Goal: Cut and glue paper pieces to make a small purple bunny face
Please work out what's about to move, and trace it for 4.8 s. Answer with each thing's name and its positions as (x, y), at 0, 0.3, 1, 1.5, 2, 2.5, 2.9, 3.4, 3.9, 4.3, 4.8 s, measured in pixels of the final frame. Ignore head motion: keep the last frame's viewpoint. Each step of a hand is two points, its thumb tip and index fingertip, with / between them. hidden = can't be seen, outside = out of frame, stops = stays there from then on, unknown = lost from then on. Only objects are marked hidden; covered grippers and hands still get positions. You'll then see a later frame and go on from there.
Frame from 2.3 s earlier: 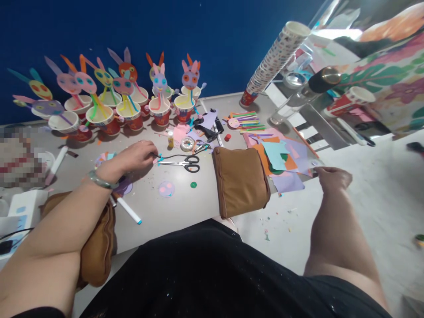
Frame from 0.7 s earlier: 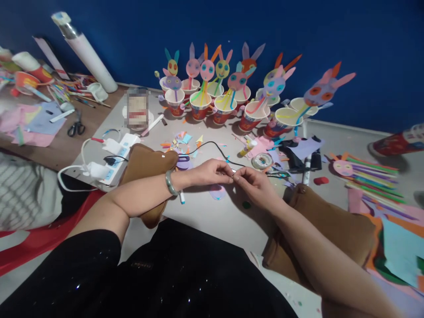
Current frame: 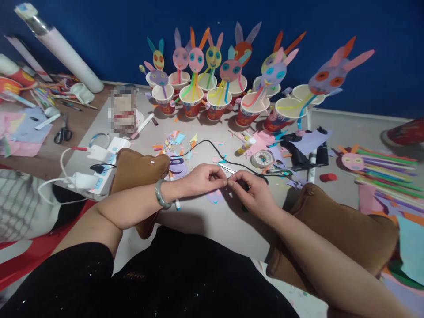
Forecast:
left hand: (228, 183)/(225, 184) (227, 182)/(224, 183) (223, 178)/(223, 179) (222, 177)/(222, 178) (225, 183)/(223, 182) stops

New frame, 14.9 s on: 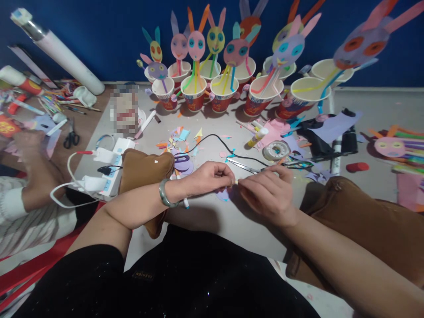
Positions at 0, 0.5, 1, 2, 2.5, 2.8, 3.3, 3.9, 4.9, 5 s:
black-handled scissors: (254, 171) (254, 171) (254, 171) (254, 171) (258, 181) (252, 185) (249, 159) (239, 164) stops
tiny paper piece: (237, 182) (237, 182) (237, 179) (231, 174) (246, 155) (255, 141) (237, 140) (242, 146) (243, 150) (243, 150)
left hand: (235, 183)/(233, 183) (237, 183)/(233, 182) (235, 183)/(235, 181) (234, 177)/(231, 177) (248, 161)/(243, 162) (259, 142)/(249, 146) (242, 137)/(234, 142) (244, 145)/(240, 149) (250, 149)/(242, 153) (250, 148)/(242, 152)
right hand: (241, 183)/(237, 185) (239, 181)/(241, 185) (240, 179)/(241, 184) (256, 171)/(262, 175) (270, 182)/(272, 179) (269, 186)/(270, 183) (254, 171)/(267, 176) (241, 189)/(248, 183) (237, 187)/(255, 184) (236, 187)/(255, 184)

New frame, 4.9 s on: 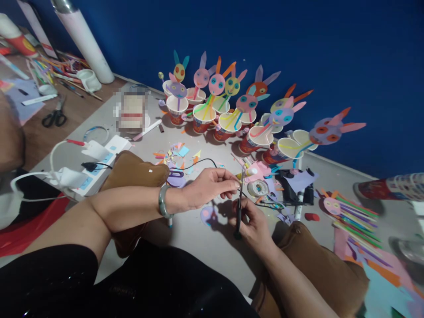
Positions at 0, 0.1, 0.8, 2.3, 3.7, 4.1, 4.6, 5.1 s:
left hand: (246, 186)/(237, 186) (246, 186)/(237, 186) (241, 185)/(236, 185) (237, 186)/(233, 185) (242, 193)/(235, 190) (243, 191)/(233, 190) stops

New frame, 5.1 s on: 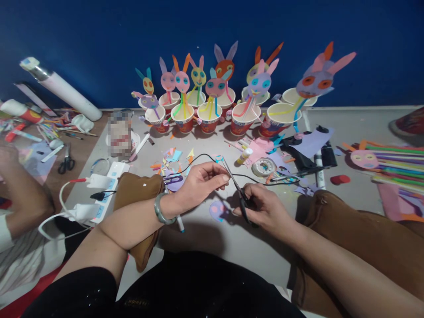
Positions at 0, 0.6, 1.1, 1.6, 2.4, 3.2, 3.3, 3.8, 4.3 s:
black-handled scissors: (238, 189) (251, 181) (246, 183) (243, 185) (247, 183) (244, 185) (244, 185) (244, 186) (247, 183)
tiny paper piece: (229, 178) (239, 193) stops
left hand: (232, 176)/(225, 178) (245, 198)/(234, 196) (240, 198)/(235, 198) (236, 200)/(234, 200) (242, 197)/(235, 196) (236, 199)/(234, 200) (236, 199)/(234, 199) (234, 201)/(234, 201) (237, 199)/(235, 199)
right hand: (229, 206)/(251, 205) (239, 196)/(247, 198) (235, 199)/(246, 202) (234, 200)/(244, 203) (233, 198)/(247, 202) (233, 199)/(245, 203) (233, 199)/(246, 203) (233, 199)/(245, 203) (234, 196)/(246, 201)

